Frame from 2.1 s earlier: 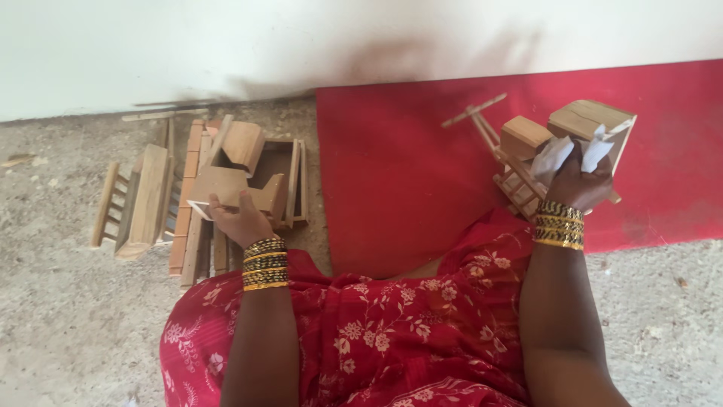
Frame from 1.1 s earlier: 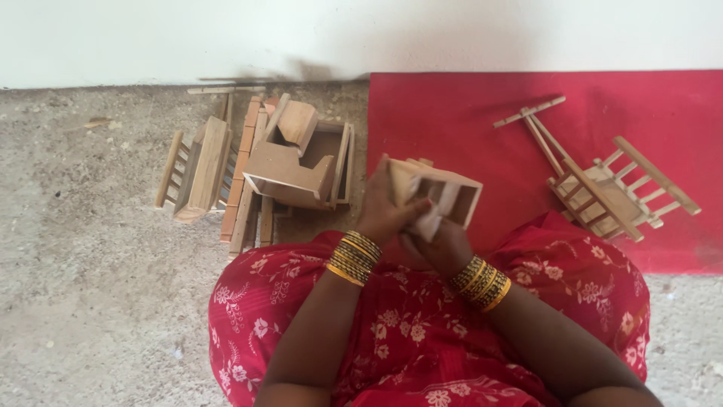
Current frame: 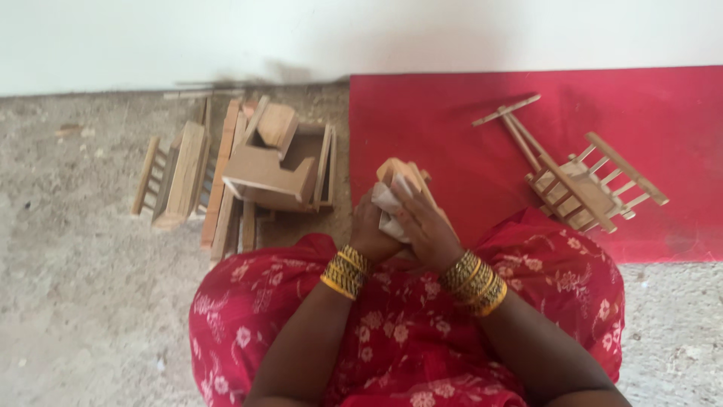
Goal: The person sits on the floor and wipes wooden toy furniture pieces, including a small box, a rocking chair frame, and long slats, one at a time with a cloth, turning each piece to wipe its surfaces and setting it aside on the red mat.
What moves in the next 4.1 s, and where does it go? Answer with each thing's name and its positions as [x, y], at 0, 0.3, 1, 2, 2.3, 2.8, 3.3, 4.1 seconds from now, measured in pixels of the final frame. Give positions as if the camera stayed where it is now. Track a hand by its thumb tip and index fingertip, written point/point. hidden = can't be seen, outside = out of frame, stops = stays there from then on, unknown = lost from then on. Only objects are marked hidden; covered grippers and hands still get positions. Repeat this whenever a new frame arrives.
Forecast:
white wiping cloth: [390, 209] [429, 203] [456, 187] [412, 193] [396, 202] [408, 202] [431, 190] [458, 172]
wooden toy truck with roof: [407, 187] [398, 201] [402, 204] [411, 185] [414, 185] [398, 176] [401, 181] [434, 228]
left hand: [422, 237]/[396, 179] [401, 226]/[366, 160] [402, 210]/[371, 169] [358, 189]/[390, 186] [373, 188]/[387, 183] [344, 185]/[377, 183] [369, 191]/[386, 187] [398, 210]/[403, 222]
right hand: [408, 206]/[403, 186] [427, 195]/[412, 195] [467, 180]/[464, 179] [387, 224]/[371, 201] [388, 251]/[376, 239] [452, 226]/[443, 230] [405, 241]/[420, 220] [467, 184]/[476, 173]

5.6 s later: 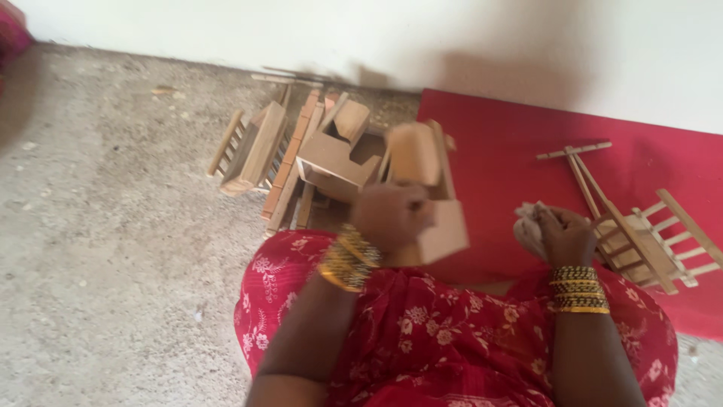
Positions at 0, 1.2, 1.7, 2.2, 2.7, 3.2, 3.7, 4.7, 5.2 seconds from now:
white wiping cloth: [530, 230] [514, 222] [544, 218] [619, 216] [535, 215] [541, 222] [475, 211] [566, 211] [554, 198]
wooden toy truck with roof: [425, 198] [302, 114] [301, 140] stops
wooden toy cart with rails: [638, 243] [638, 243] [638, 243] [655, 237] [512, 191] [500, 217] [505, 214] stops
left hand: [434, 205]/[419, 208] [329, 127]/[308, 129] [376, 145]/[367, 138] [469, 230]/[469, 225] [405, 182]/[414, 186] [397, 182]/[403, 181] [416, 186]/[409, 180] [416, 185]/[409, 171] [418, 187]/[415, 181]
right hand: [542, 207]/[544, 211] [518, 208]/[522, 205] [556, 202]/[554, 208] [610, 221]/[625, 222] [538, 225]/[537, 208] [535, 221]/[540, 222] [467, 213]/[468, 211] [553, 209]/[562, 204] [546, 188]/[549, 197]

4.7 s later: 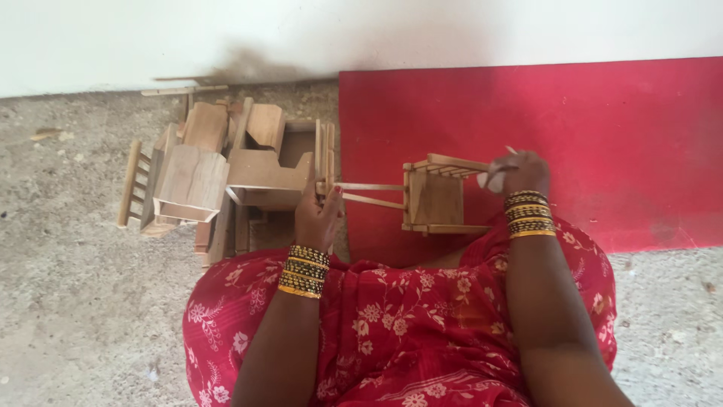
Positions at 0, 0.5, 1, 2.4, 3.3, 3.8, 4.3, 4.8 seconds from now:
white wiping cloth: [495, 175] [482, 165] [424, 195] [432, 205] [436, 219] [483, 191] [592, 139] [577, 141]
wooden toy cart with rails: [435, 197] [437, 196] [440, 193] [439, 198] [433, 197] [444, 186] [589, 165] [604, 173]
left hand: [339, 187]/[329, 173] [341, 189]/[338, 182] [343, 191]/[338, 182] [344, 192]/[338, 179] [333, 189]/[332, 184] [336, 188]/[348, 172] [357, 196]/[354, 181] [367, 198]/[363, 185]
right hand: [483, 176]/[490, 169] [472, 156]/[477, 165] [414, 211]/[414, 205] [426, 219]/[428, 219] [440, 237]/[438, 216] [470, 185]/[469, 178] [579, 134]/[589, 129] [580, 140]/[576, 129]

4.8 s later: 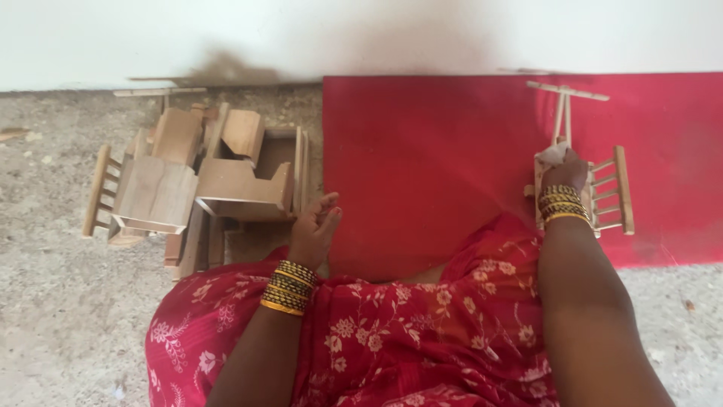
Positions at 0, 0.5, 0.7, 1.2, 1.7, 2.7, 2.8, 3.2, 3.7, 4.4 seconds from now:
white wiping cloth: [552, 155] [546, 156] [548, 158] [511, 159] [486, 174] [478, 185] [458, 198] [397, 181] [417, 196] [418, 194]
wooden toy truck with roof: [163, 175] [163, 175] [163, 175] [163, 175] [165, 174] [377, 222] [386, 230] [367, 226] stops
left hand: [338, 211]/[336, 197] [338, 212]/[335, 198] [325, 202]/[323, 190] [240, 186]/[220, 177] [151, 193]/[153, 201] [337, 213]/[353, 216] [353, 215]/[371, 220] [327, 215]/[371, 210] [343, 216]/[360, 209] [351, 224]/[355, 209]
right hand: [555, 155]/[552, 143] [537, 163]/[565, 150] [539, 169]/[557, 157] [519, 160]/[524, 145] [487, 170]/[492, 157] [494, 171]/[481, 161] [471, 180]/[448, 177] [367, 227]/[371, 199] [400, 197]/[421, 183] [422, 199]/[412, 199]

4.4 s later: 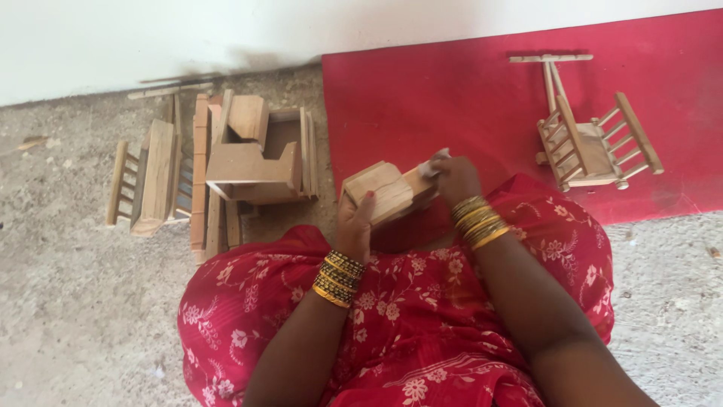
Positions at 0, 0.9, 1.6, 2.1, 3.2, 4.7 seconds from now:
white wiping cloth: [434, 163] [407, 177] [436, 167] [449, 183] [414, 158] [434, 172]
wooden toy truck with roof: [390, 191] [369, 195] [394, 194] [398, 198] [391, 197] [391, 192]
left hand: [370, 193]/[372, 179] [320, 187]/[329, 184] [397, 231]/[396, 206] [386, 238]/[392, 216] [386, 240]/[389, 232] [371, 225]/[375, 211]
right hand: [438, 167]/[428, 168] [411, 191]/[409, 188] [432, 177]/[434, 166] [446, 183]/[453, 169] [407, 168]/[402, 173] [432, 185]/[438, 173]

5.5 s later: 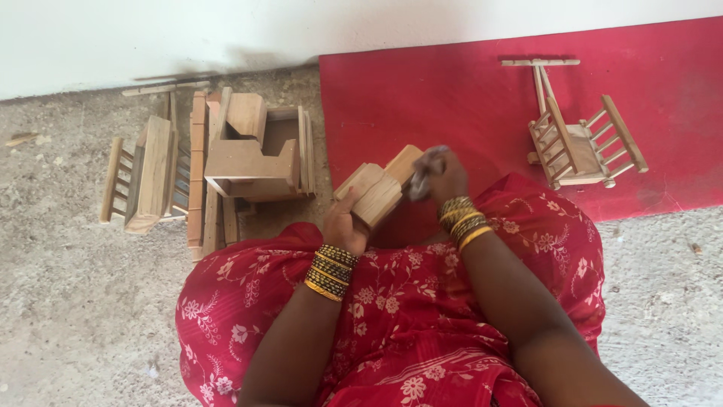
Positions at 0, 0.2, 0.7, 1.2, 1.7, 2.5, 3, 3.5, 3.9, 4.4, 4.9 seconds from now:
white wiping cloth: [426, 171] [410, 192] [366, 207] [403, 195] [395, 259] [432, 200] [541, 137] [536, 134] [522, 140] [504, 158] [428, 186]
wooden toy truck with roof: [381, 187] [380, 185] [376, 178] [365, 185] [388, 186] [419, 163] [535, 111] [551, 104] [559, 106] stops
open wooden toy truck body: [251, 156] [251, 156] [251, 156] [251, 156] [251, 156] [251, 156] [251, 156] [251, 156] [251, 156] [250, 152] [291, 154]
left hand: [353, 188]/[360, 181] [345, 187]/[357, 180] [326, 186]/[347, 172] [313, 192]/[328, 178] [351, 192]/[375, 190] [397, 212]/[399, 206] [356, 183]/[354, 194] [337, 166]/[350, 174] [240, 169]/[240, 171] [253, 155]/[257, 153] [281, 168]/[278, 159]
right hand: [419, 164]/[423, 159] [399, 181]/[411, 162] [360, 220]/[368, 202] [412, 183]/[410, 183] [391, 217]/[381, 243] [415, 191]/[417, 178] [575, 112]/[556, 106] [562, 99]/[554, 100] [546, 121]/[552, 123] [512, 136]/[516, 136] [425, 197]/[419, 182]

